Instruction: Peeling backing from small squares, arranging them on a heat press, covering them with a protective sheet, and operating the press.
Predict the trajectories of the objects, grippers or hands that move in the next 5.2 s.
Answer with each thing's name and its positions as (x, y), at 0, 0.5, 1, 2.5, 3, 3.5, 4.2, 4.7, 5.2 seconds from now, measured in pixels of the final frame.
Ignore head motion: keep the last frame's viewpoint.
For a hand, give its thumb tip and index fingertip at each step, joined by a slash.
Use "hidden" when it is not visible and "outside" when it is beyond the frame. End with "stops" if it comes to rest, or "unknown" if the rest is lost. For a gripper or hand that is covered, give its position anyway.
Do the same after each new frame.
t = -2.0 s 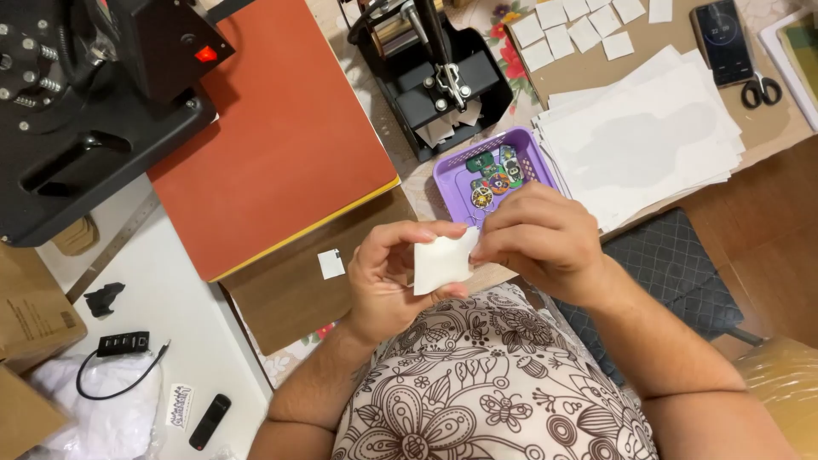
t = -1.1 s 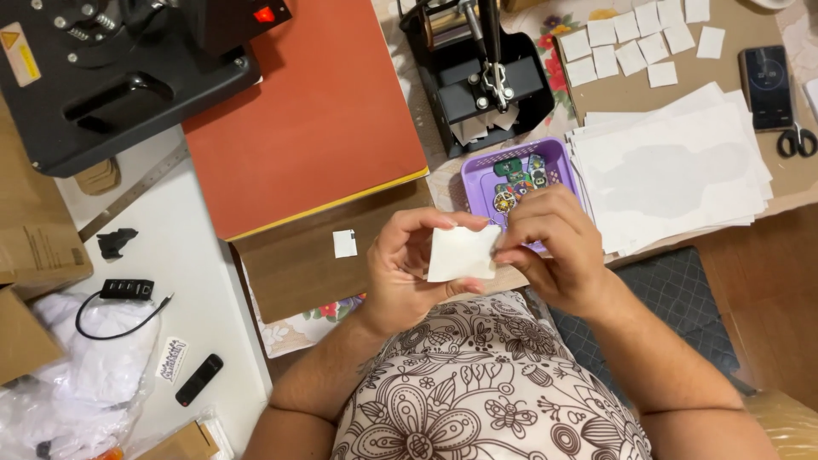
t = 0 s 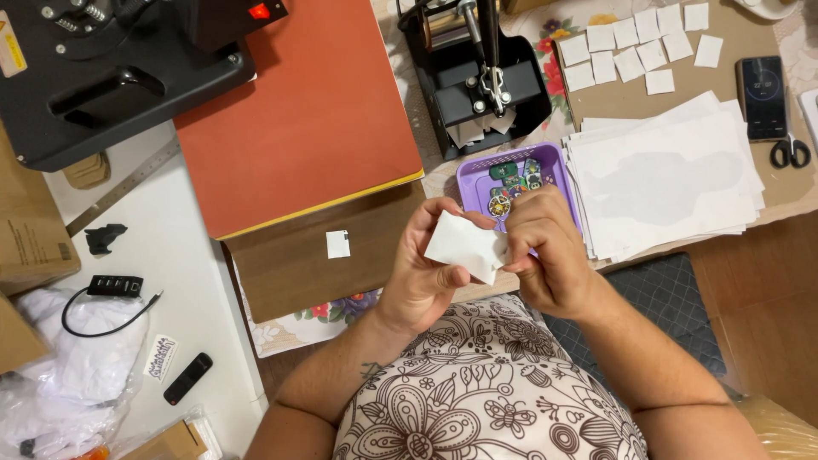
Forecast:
white folded paper square: (465, 247) (484, 235) (485, 190) (516, 176) (511, 174) (506, 170) (507, 170) (485, 186) (498, 130)
left hand: (465, 270)/(455, 212) (471, 254)/(475, 207) (488, 201)/(475, 174) (525, 192)/(510, 158) (521, 188)/(505, 157) (515, 179)/(503, 155) (520, 189)/(511, 148) (496, 201)/(483, 165) (461, 219)/(442, 174)
right hand: (510, 267)/(510, 258) (534, 250)/(525, 249) (599, 184)/(578, 187) (546, 187)/(541, 182) (534, 181)/(529, 180) (527, 182)/(525, 182) (520, 179)/(519, 169) (527, 191)/(507, 193) (512, 139)/(519, 135)

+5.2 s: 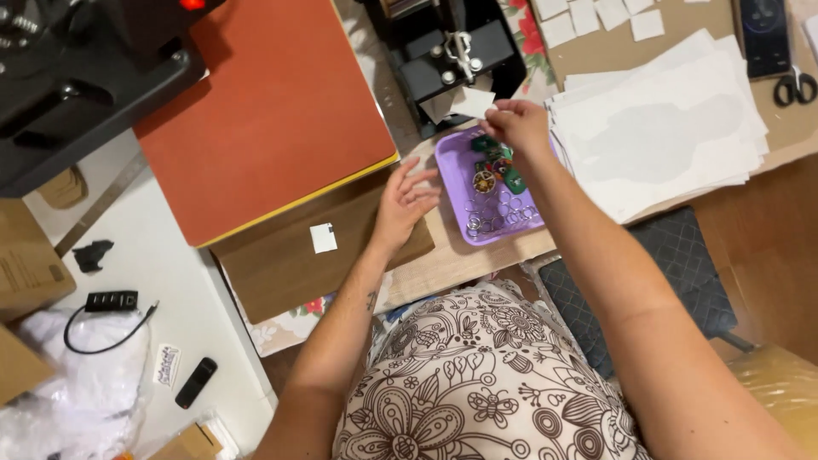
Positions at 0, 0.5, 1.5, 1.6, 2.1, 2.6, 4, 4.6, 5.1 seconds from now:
white paper square with dark corner: (323, 238) (322, 240) (340, 219) (346, 218) (404, 210) (441, 214) (447, 233) (454, 246) (462, 230)
left hand: (439, 202)/(415, 157) (328, 245)/(314, 235) (340, 231)/(330, 218) (342, 230)/(333, 214) (393, 223)/(384, 195) (418, 212)/(421, 221) (447, 281)/(449, 190) (433, 288)/(470, 178) (464, 273)/(468, 189)
right hand: (487, 110)/(495, 105) (480, 96)/(490, 81) (377, 240)/(373, 221) (376, 243)/(371, 224) (418, 224)/(418, 197) (460, 208)/(465, 188) (484, 230)/(500, 192) (480, 241)/(490, 167) (489, 201)/(504, 134)

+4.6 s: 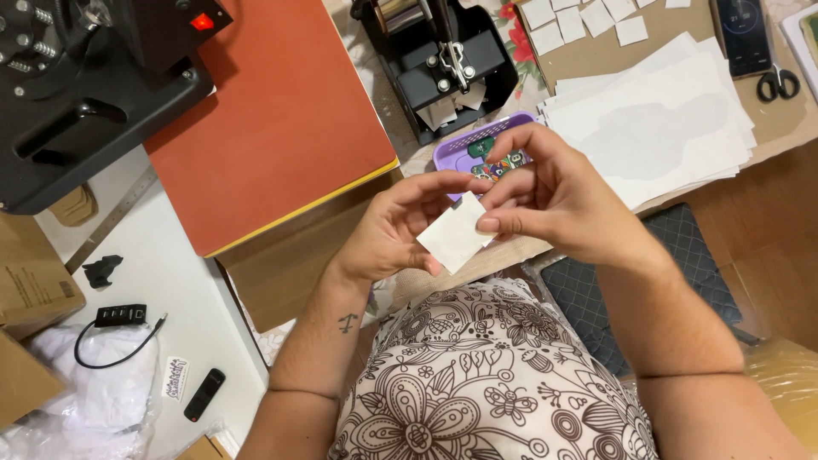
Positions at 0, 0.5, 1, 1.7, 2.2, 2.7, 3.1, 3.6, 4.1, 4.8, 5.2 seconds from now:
white paper square with dark corner: (456, 235) (463, 220) (473, 204) (473, 193) (465, 171) (467, 179) (467, 176) (473, 173) (473, 172) (482, 166) (480, 164)
left hand: (438, 274)/(468, 172) (466, 261)/(467, 181) (495, 235)/(466, 178) (498, 223)/(463, 170) (470, 167)/(456, 145) (469, 176)/(460, 158) (469, 174)/(461, 157) (477, 173)/(469, 153) (477, 170)/(469, 150) (500, 192)/(480, 145) (496, 185)/(480, 142)
right hand: (480, 231)/(486, 162) (487, 193)/(498, 130) (495, 208)/(497, 198) (489, 197)/(500, 191) (482, 161)/(484, 167) (485, 164)/(477, 174) (508, 159)/(496, 165) (489, 174)/(490, 160) (485, 173)/(491, 168) (492, 166)/(488, 168) (502, 155)/(492, 151)

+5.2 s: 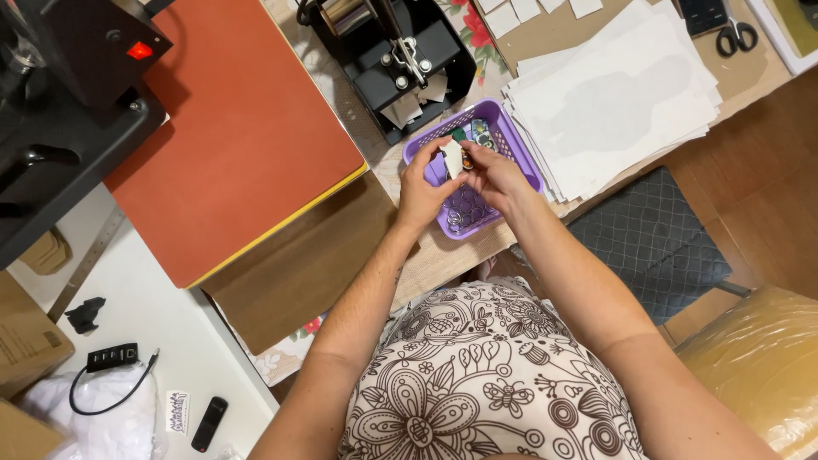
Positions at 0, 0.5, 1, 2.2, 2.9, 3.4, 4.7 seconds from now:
white paper square with dark corner: (451, 158) (440, 172) (430, 128) hidden hidden hidden hidden
round brown keychain charm: (468, 160) (474, 133) stops
small white square: hidden hidden hidden outside outside outside (283, 142)
small white square: (585, 5) (585, 5) (585, 5) (585, 5) (585, 5) (586, 6) (279, 151)
left hand: (469, 178)/(447, 138) (458, 195)/(434, 154) (427, 200)/(389, 163) (404, 206)/(396, 197) (416, 202)/(405, 194) (417, 202)/(408, 195) (268, 168)/(272, 165)
right hand: (473, 146)/(463, 143) (487, 169)/(481, 170) (438, 140)/(440, 153) outside outside outside (277, 148)/(290, 132)

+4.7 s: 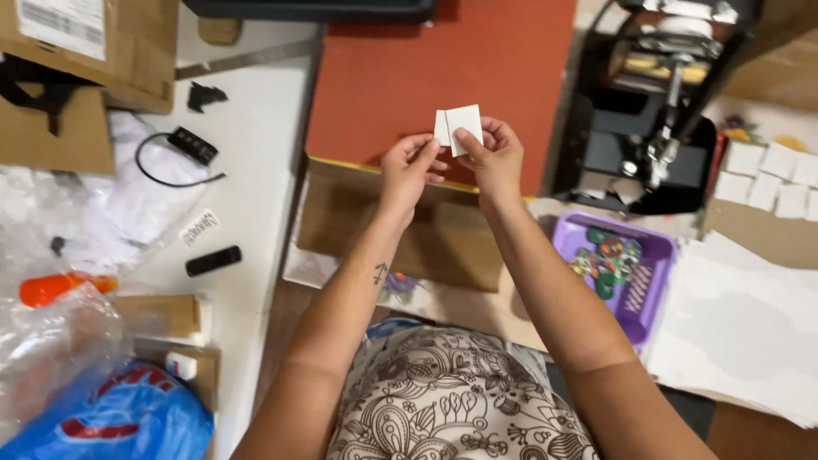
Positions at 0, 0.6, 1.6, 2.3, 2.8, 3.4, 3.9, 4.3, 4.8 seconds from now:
small white square: (464, 128) (416, 85) (409, 62) stops
small white square: (445, 128) (377, 75) (373, 62) stops
small white square: outside outside outside outside outside (805, 172) (790, 176) (790, 182) (682, 138)
small white square: outside outside outside outside outside outside (800, 173) (789, 176) (654, 133)
left hand: (436, 141)/(434, 137) (358, 79)/(361, 83) (364, 86)/(360, 94) (716, 269)/(713, 266) (724, 260)/(724, 261) (716, 259)/(717, 260) (704, 264)/(703, 264) (689, 268)/(688, 271) (582, 262)/(584, 257)
right hand: (455, 129)/(473, 122) (421, 72)/(431, 76) (430, 73)/(441, 57) outside (802, 175)/outside (782, 172)/(806, 182) (758, 174)/(799, 176) (765, 172)/(810, 179) (643, 135)/(688, 114)

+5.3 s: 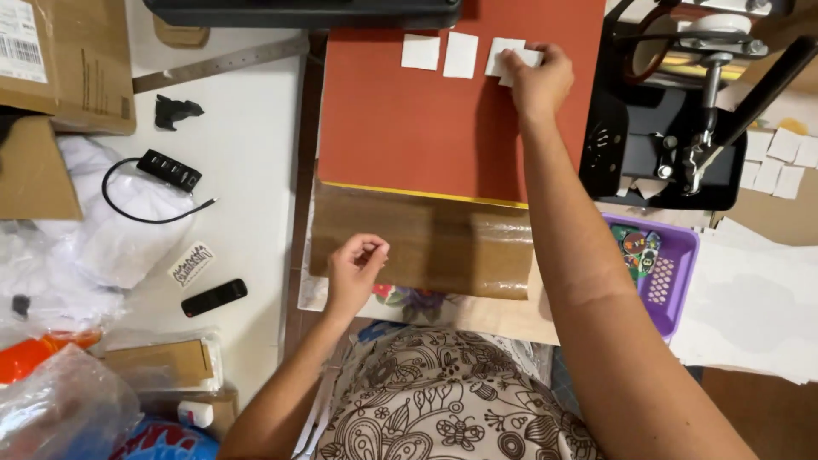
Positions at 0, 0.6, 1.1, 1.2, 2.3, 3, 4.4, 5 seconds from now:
small white square: (520, 66) (449, 99) (434, 109) stops
small white square: (504, 56) (523, 71) stops
small white square: hidden hidden hidden hidden outside outside (473, 114) (508, 127)
small white square: outside outside outside outside outside outside (458, 118) (474, 127)
left hand: (386, 251)/(388, 247) (401, 236)/(403, 235) (408, 239)/(409, 237) (426, 237)/(426, 237) (624, 278)/(621, 275) (626, 288)/(623, 286) (467, 191)/(451, 132) (490, 192)/(468, 139)
right hand: (507, 53)/(526, 50) (451, 94)/(463, 74) (451, 120)/(463, 86) (466, 125)/(480, 97) outside outside (464, 113)/(482, 104) (508, 120)/(523, 117)

